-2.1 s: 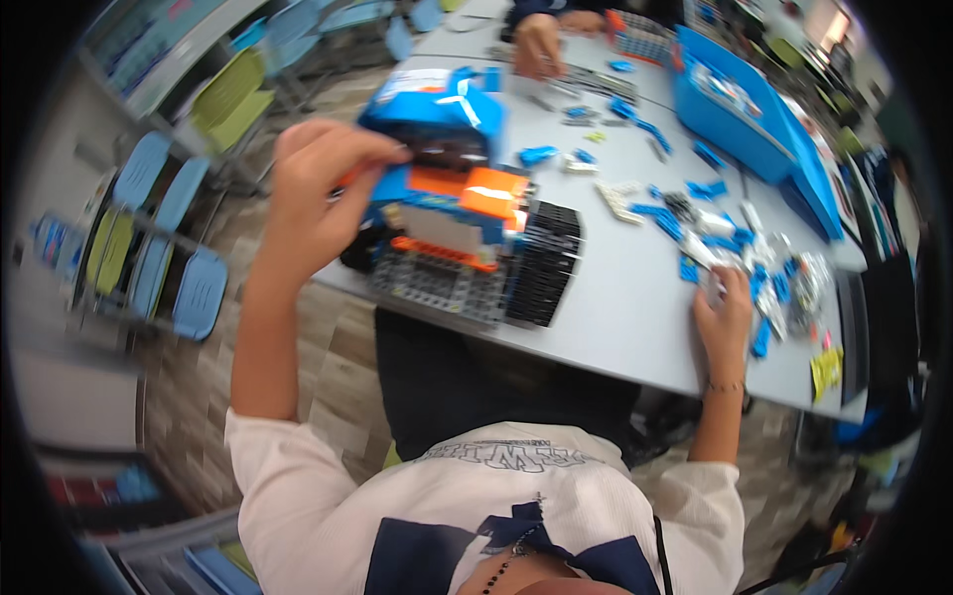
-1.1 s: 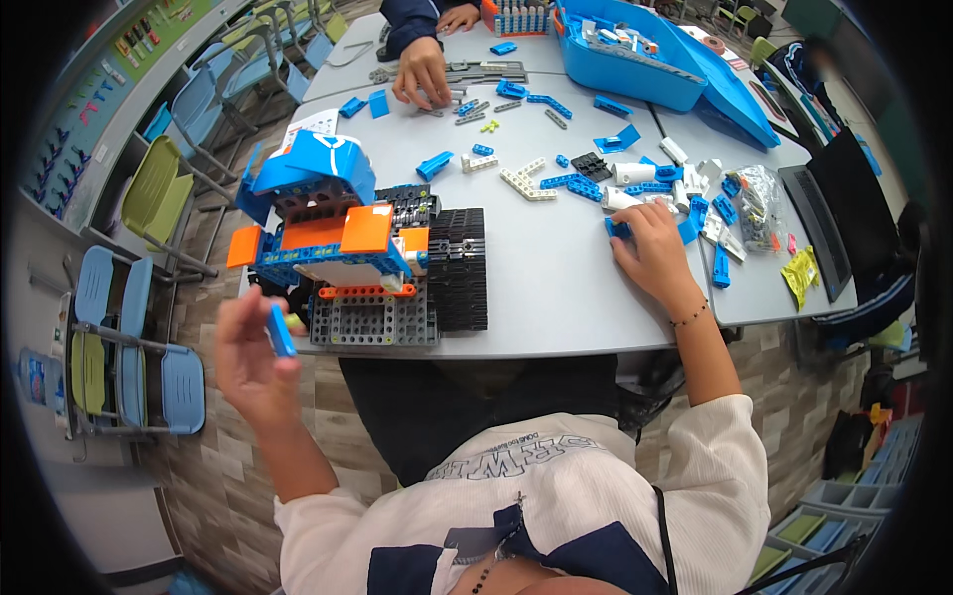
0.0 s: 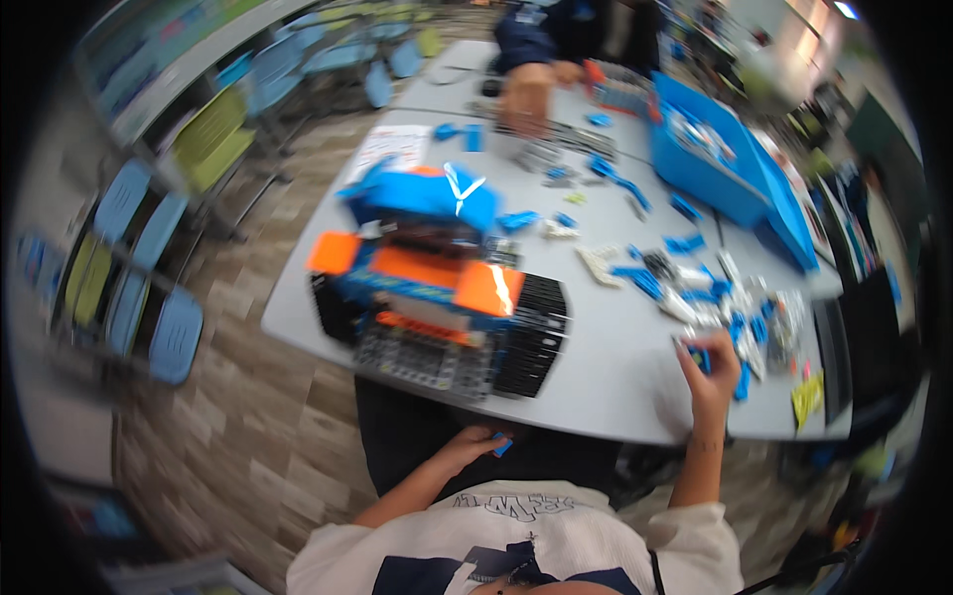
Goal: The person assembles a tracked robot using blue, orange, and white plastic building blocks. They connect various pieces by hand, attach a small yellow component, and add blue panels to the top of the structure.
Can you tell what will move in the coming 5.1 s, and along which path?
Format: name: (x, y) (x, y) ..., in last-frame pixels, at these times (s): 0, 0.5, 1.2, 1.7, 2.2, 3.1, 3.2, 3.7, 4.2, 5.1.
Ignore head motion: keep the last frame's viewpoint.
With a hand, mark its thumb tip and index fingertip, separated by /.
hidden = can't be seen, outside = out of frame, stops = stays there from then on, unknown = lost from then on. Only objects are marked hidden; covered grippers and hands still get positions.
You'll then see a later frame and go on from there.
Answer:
blue square panel: (502, 445) (502, 439) (334, 298) (261, 412) (454, 508) (484, 534) (484, 535) (491, 536) (488, 532) (469, 522)
blue square panel: (700, 357) (657, 365) (655, 358) (630, 395) (637, 553) outside (564, 591) (553, 584) (574, 576) (575, 553)
orange beam with holes: hidden (397, 280) (364, 299) (276, 367) (427, 409) (466, 443) (454, 457) (446, 469) (453, 448) (440, 441)
left hand: (507, 439)/(511, 438) (505, 426)/(515, 427) (346, 294)/(338, 284) (277, 395)/(274, 395) (483, 520)/(470, 486) (507, 541)/(506, 529) (507, 544)/(507, 532) (517, 542)/(516, 529) (511, 537)/(509, 522) (497, 525)/(494, 511)
right hand: (680, 356)/(693, 347) (652, 358)/(655, 352) (661, 364)/(654, 343) (628, 388)/(622, 362) (626, 551)/(638, 524) outside/(556, 586) (553, 592)/(553, 581) (543, 585)/(545, 574) (566, 575)/(566, 560) (563, 556)/(574, 527)

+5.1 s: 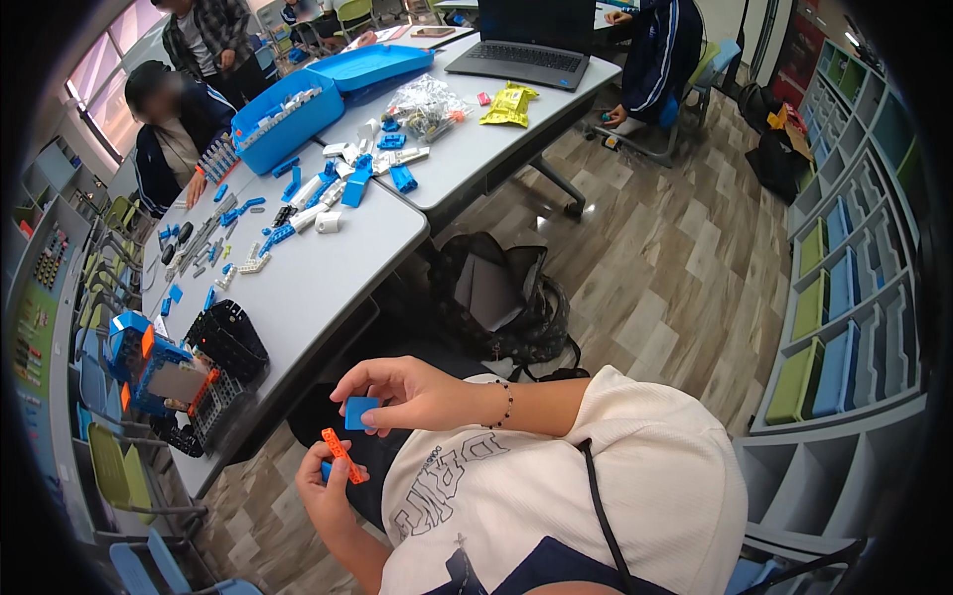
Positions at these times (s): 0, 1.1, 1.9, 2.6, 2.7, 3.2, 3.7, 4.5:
blue square panel: (326, 472) (343, 465) (337, 445) (346, 459) (345, 460) (351, 464) (360, 459) (360, 473)
blue square panel: (360, 414) (375, 411) (368, 409) (373, 417) (374, 420) (373, 424) (384, 423) (386, 438)
orange beam with holes: (343, 455) (360, 443) (359, 424) (360, 430) (359, 432) (357, 435) (366, 436) (369, 446)
left hand: (341, 455)/(341, 450) (363, 447)/(362, 446) (362, 429)/(360, 423) (364, 450)/(360, 431) (363, 451)/(360, 431) (364, 456)/(356, 435) (382, 452)/(363, 433) (397, 461)/(361, 443)
right hand: (366, 425)/(336, 399) (380, 414)/(352, 381) (371, 413)/(356, 390) (380, 421)/(360, 400) (382, 424)/(361, 405) (381, 430)/(363, 411) (392, 429)/(374, 412) (394, 441)/(376, 424)

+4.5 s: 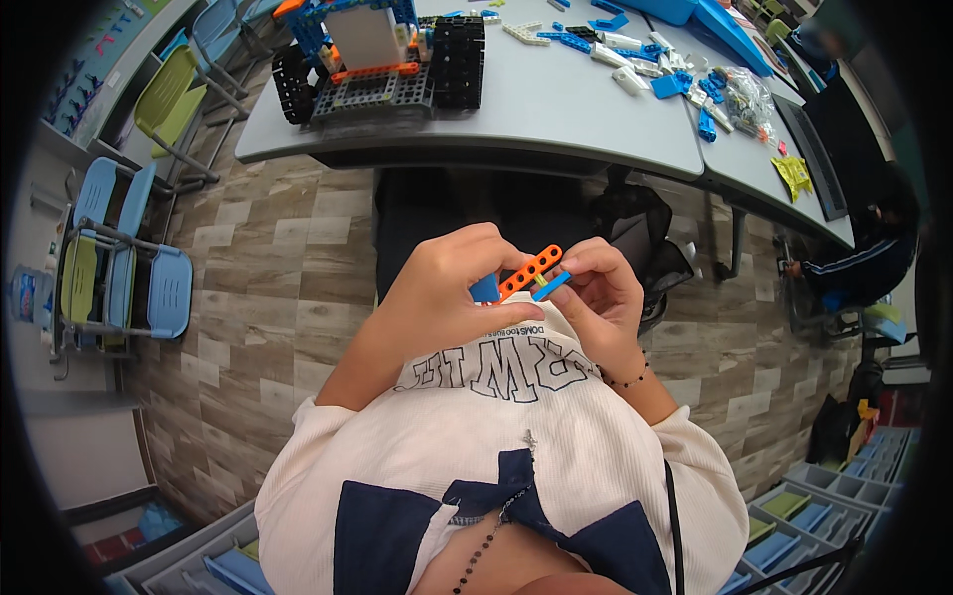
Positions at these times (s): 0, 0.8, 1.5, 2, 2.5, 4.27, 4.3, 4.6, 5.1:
blue square panel: (485, 289) (482, 294) (484, 313) (480, 323) (493, 313) (494, 306) (492, 295) (489, 250) (487, 250)
blue square panel: (551, 286) (547, 301) (554, 319) (546, 337) (550, 322) (570, 301) (570, 294) (564, 265) (596, 248)
orange beam with holes: (524, 275) (523, 282) (530, 296) (530, 312) (537, 299) (553, 294) (549, 289) (533, 264) (562, 236)
left hand: (532, 313)/(523, 267) (528, 315)/(512, 282) (524, 321)/(518, 294) (523, 347)/(513, 310) (528, 338)/(514, 302) (553, 328)/(548, 295) (552, 326)/(545, 292) (526, 251)/(548, 252) (495, 249)/(490, 217)
right hand: (550, 295)/(560, 267) (545, 312)/(559, 284) (544, 326)/(563, 300) (556, 342)/(561, 321) (564, 325)/(565, 306) (566, 315)/(595, 302) (567, 313)/(595, 298) (572, 275)/(579, 221) (597, 262)/(604, 219)

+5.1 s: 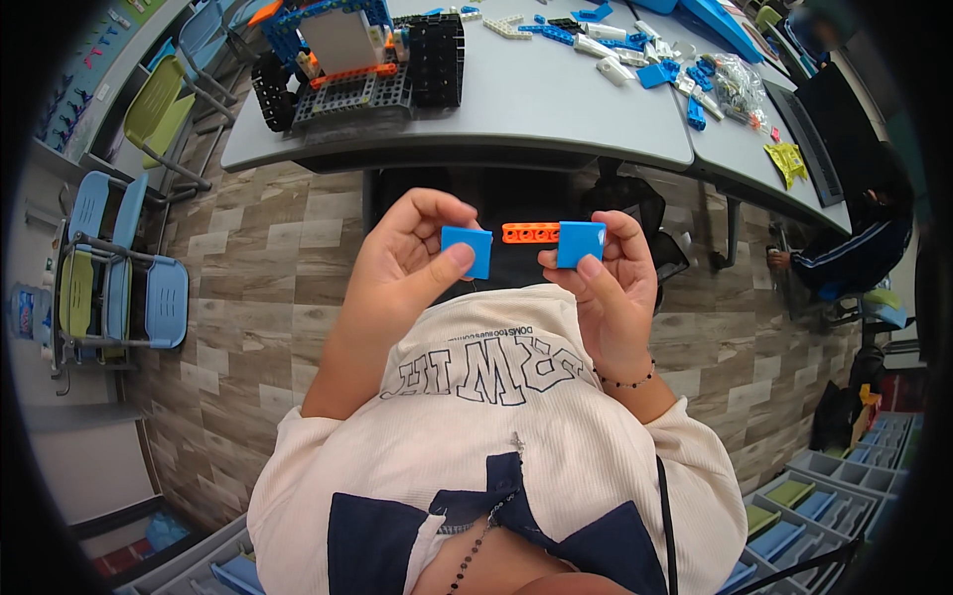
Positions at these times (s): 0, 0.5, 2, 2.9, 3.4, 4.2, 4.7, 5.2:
blue square panel: (466, 251) (518, 329) (509, 343) (509, 373) (504, 337) (492, 291) (464, 260) (287, 11)
blue square panel: (581, 244) (582, 327) (573, 350) (567, 374) (563, 333) (540, 279) (511, 252) outside
orange beam with holes: (545, 234) (554, 302) (540, 320) (542, 350) (525, 317) (513, 275) (486, 251) hidden
left hand: (474, 250)/(468, 217) (501, 332)/(493, 326) (506, 365)/(516, 359) (522, 387)/(521, 370) (522, 353)/(510, 316) (523, 317)/(522, 252) (497, 291)/(494, 229) (308, 27)/outside
right hand: (581, 259)/(588, 214) (563, 335)/(598, 322) (563, 355)/(583, 337) (566, 366)/(574, 363) (568, 359)/(575, 315) (571, 286)/(545, 241) (535, 254)/(519, 235) (530, 113)/(512, 96)

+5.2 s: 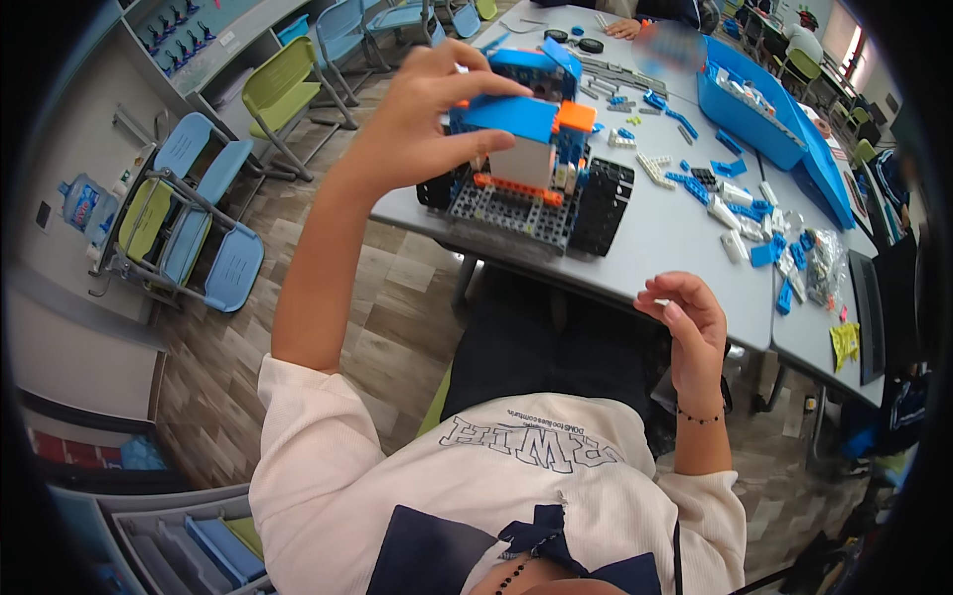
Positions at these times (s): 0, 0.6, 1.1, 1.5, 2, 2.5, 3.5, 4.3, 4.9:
blue square panel: (488, 113) (496, 129) (478, 122) (520, 123) (643, 154) (689, 199) (657, 306) (656, 319) (664, 320)
blue square panel: (533, 119) (534, 136) (520, 114) (566, 116) (684, 154) (719, 199) (680, 314) (679, 329) (687, 327)
orange beam with holes: hidden hidden hidden hidden (672, 172) (708, 215) (666, 321) (664, 335) (673, 334)
left hand: (506, 143)/(519, 98) (502, 154)/(518, 114) (500, 148)/(499, 94) (541, 152)/(543, 86) (678, 188)/(674, 157) (703, 238)/(701, 215) (662, 329)/(670, 325) (658, 342)/(667, 338) (665, 340)/(673, 332)
right hand: (667, 307)/(657, 280) (679, 270)/(671, 256) (684, 232)/(677, 212) (651, 193)/(643, 145) (696, 184)/(699, 158) (739, 210)/(737, 190) unknown

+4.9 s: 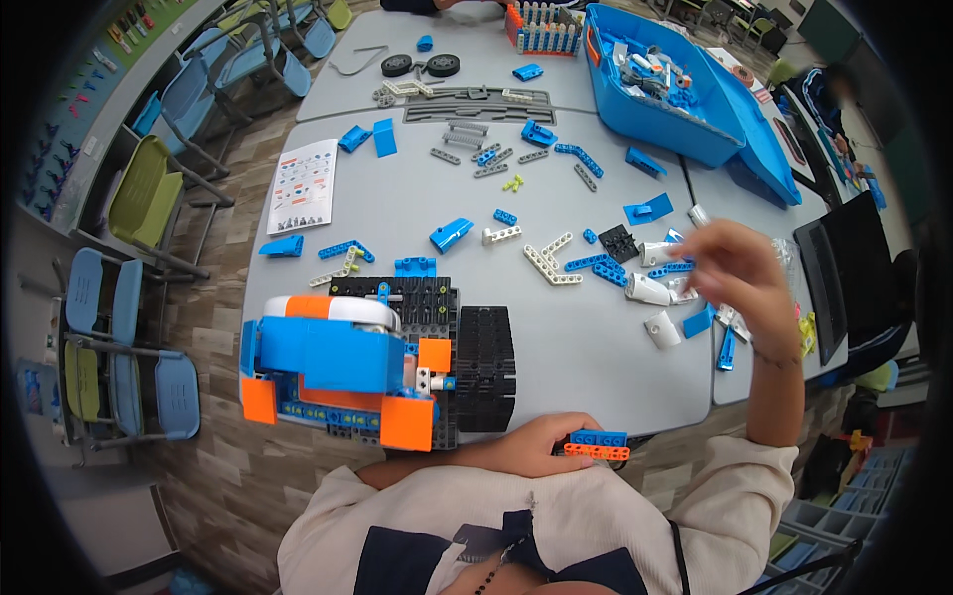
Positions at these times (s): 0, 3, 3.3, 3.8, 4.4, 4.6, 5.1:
blue square panel: (585, 437) hidden hidden hidden hidden hidden (569, 393)
blue square panel: (612, 439) hidden hidden hidden hidden hidden (593, 383)
orange beam with holes: (597, 451) hidden hidden hidden hidden hidden (591, 397)
right hand: (699, 286)/(682, 264) (530, 45)/(535, 57) (533, 38)/(529, 44) (530, 40)/(536, 45) (533, 39)/(534, 36) (538, 36)/(537, 19) (532, 15)/(533, 7)

